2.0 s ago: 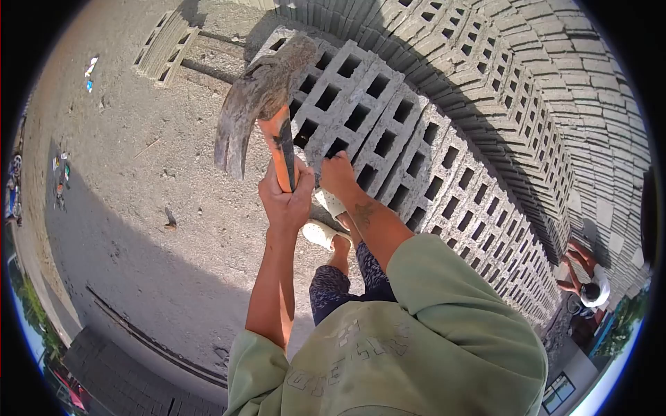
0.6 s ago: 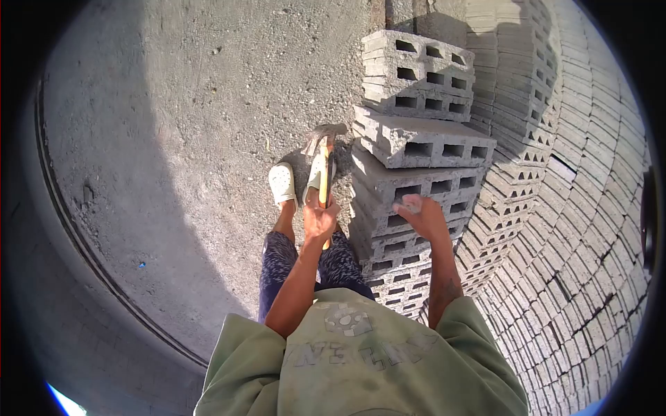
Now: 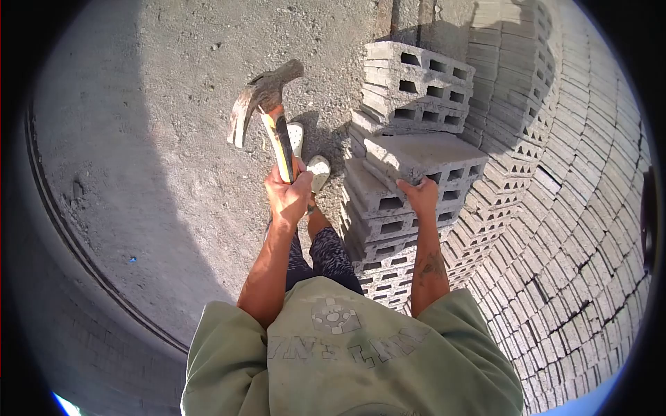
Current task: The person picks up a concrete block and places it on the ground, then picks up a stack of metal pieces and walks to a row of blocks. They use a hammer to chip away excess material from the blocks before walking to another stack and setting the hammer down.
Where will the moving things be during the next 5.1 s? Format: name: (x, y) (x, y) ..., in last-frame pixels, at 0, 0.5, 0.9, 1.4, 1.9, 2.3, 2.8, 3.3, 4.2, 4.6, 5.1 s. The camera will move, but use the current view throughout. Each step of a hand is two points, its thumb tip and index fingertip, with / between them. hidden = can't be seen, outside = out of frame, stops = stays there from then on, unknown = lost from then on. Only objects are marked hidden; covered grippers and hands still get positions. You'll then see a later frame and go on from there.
claw hammer with orange handle: (277, 130) (282, 143) (155, 249) (219, 253) (323, 254) (306, 340) (299, 371) (297, 383) (296, 380) (303, 388) (307, 390)
gray hollow concrete block: (427, 159) (409, 156) (409, 156) (409, 156) (409, 156) hidden hidden hidden hidden hidden hidden
left hand: (308, 176)/(306, 176) (285, 172)/(279, 172) (152, 268)/(152, 263) (206, 217)/(223, 207) (312, 261)/(309, 253) (258, 326)/(257, 321) (264, 356)/(264, 353) (293, 382)/(296, 380) (295, 381)/(296, 379) (301, 387)/(302, 387) (302, 388)/(302, 388)
right hand: (399, 181)/(413, 187) (418, 199)/(432, 195) (376, 306)/(378, 306) (281, 347)/(281, 343) (197, 323)/(192, 318) (185, 341)/(182, 336) (201, 366)/(198, 362) (207, 359)/(205, 356) (245, 373)/(242, 371) (258, 388)/(256, 386) (271, 397)/(269, 396)

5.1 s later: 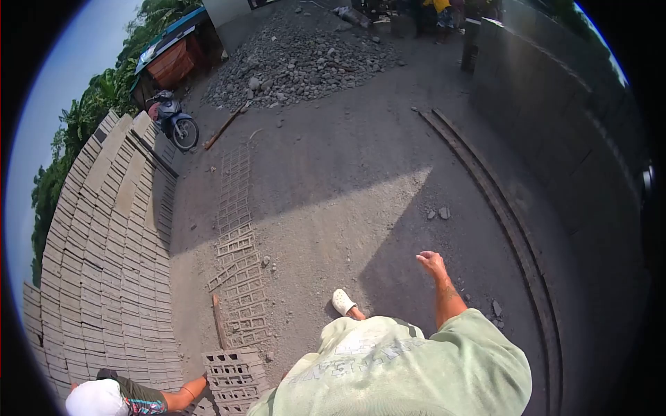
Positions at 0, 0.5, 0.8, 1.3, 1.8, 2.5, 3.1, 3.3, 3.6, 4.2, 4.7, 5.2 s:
claw hammer with orange handle: (271, 325) (243, 219) (257, 218) (231, 169) (221, 126) (206, 133) (160, 110) (142, 109) (132, 122) stops
left hand: (307, 376)/(305, 378) (246, 231)/(246, 231) (253, 220)/(252, 220) (228, 170)/(228, 169) (224, 128)/(223, 130) (208, 132)/(208, 136) (163, 110)/(160, 112) (145, 109)/(141, 110) (136, 124)/(133, 123) (155, 111)/(152, 108) (185, 123)/(182, 127) (211, 120)/(213, 123)
right hand: (419, 261)/(423, 259) (391, 238)/(397, 243) (326, 121)/(332, 120) (311, 131)/(315, 133) (285, 88)/(287, 89) (253, 95)/(258, 96) (211, 89)/(214, 90) (205, 87)/(207, 88) (216, 100)/(218, 101) (196, 89)/(198, 90) (225, 95)/(226, 96) (208, 100)/(210, 101)

